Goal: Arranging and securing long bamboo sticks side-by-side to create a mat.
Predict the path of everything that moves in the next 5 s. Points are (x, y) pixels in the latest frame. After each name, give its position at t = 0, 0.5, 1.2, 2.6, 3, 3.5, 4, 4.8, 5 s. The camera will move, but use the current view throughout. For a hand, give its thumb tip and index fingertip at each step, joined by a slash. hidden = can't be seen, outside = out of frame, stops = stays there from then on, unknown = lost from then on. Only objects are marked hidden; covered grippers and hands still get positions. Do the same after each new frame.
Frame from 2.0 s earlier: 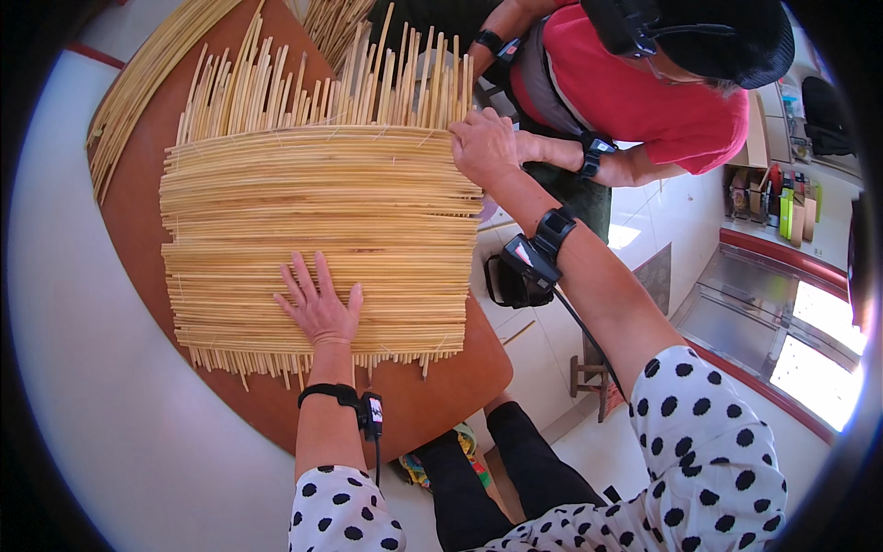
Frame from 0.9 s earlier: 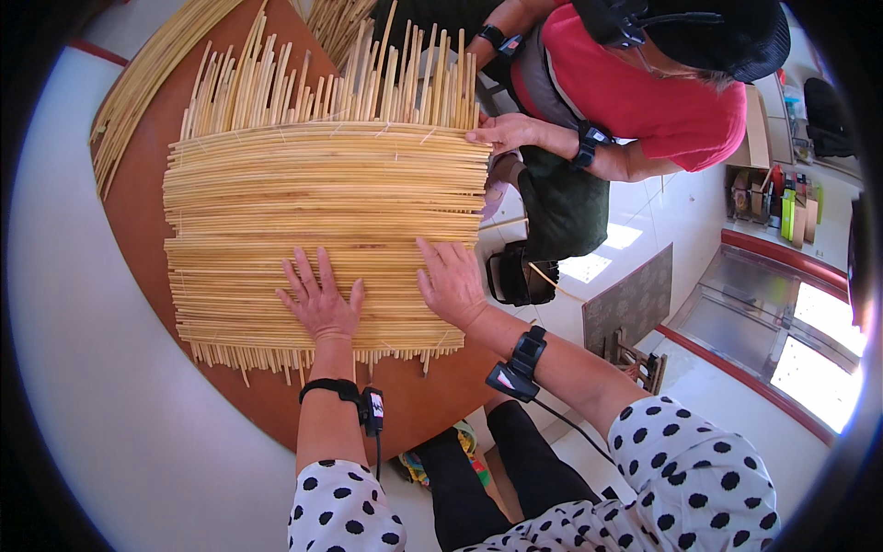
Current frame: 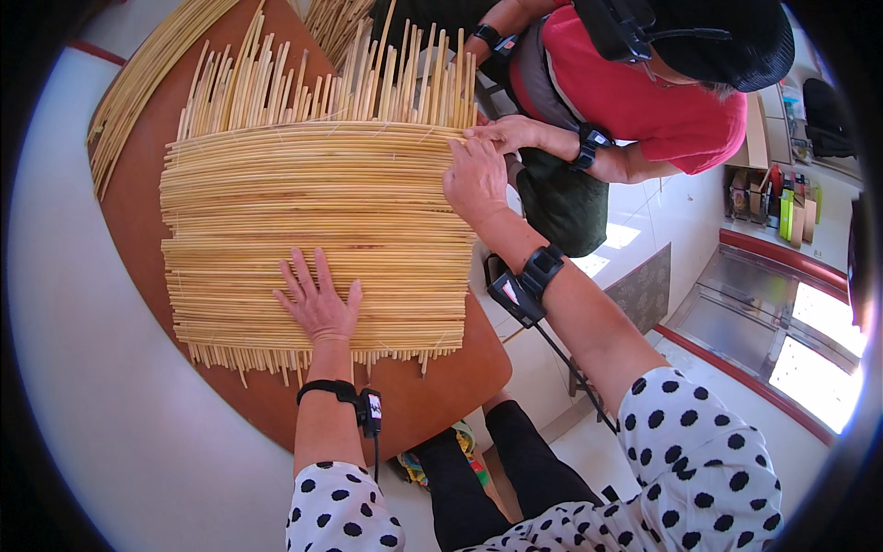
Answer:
right hand: (454, 167)/(454, 141) (451, 169)/(454, 142) (437, 245)/(436, 208) (447, 190)/(455, 156) (451, 170)/(456, 140) (446, 183)/(453, 152) (415, 304)/(424, 261) unknown

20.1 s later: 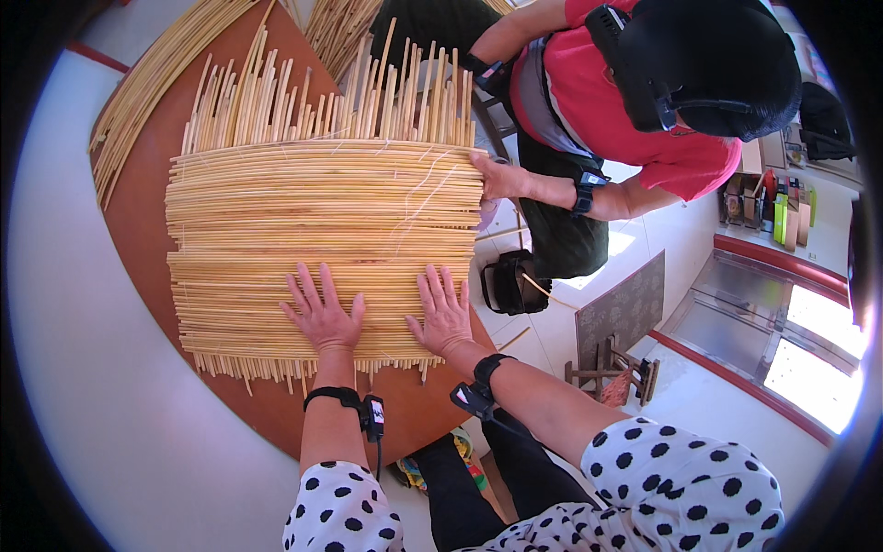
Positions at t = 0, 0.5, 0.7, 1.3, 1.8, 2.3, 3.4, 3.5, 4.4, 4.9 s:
bamboo stick mat: (323, 236) (323, 236) (323, 236) (323, 236) (311, 248) (326, 231) (335, 209) (338, 210) (333, 217) (333, 217)

